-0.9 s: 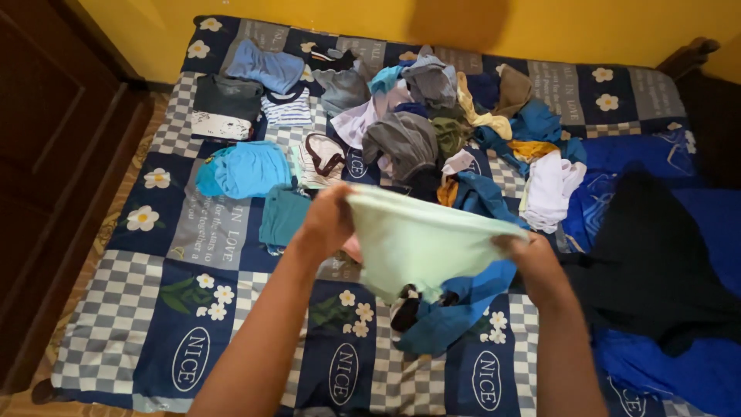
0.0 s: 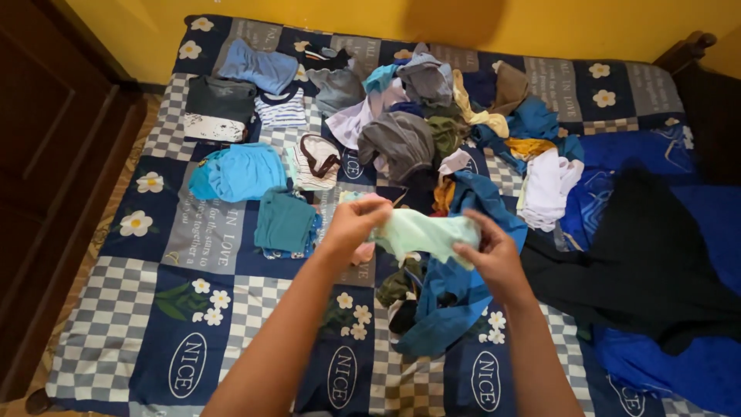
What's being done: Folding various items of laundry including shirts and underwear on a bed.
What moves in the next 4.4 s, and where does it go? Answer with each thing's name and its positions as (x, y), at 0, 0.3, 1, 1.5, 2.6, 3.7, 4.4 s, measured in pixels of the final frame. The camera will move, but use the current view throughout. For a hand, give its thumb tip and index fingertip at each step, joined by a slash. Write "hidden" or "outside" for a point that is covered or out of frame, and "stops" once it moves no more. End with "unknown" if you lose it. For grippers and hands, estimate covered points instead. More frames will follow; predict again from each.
pale mint green underwear: (424, 235) (426, 242) (429, 251) (417, 258) (403, 245) (425, 198) (409, 228)
left hand: (382, 204)/(386, 202) (380, 235)/(373, 228) (410, 219)/(419, 219) (431, 231)/(435, 231) (397, 213)/(405, 217) (404, 182)/(393, 172) (390, 206)/(391, 213)
right hand: (456, 245)/(469, 208) (470, 230)/(473, 225) (459, 208)/(464, 207) (450, 244)/(460, 235) (418, 273)/(411, 255) (452, 179)/(457, 164) (420, 225)/(416, 212)

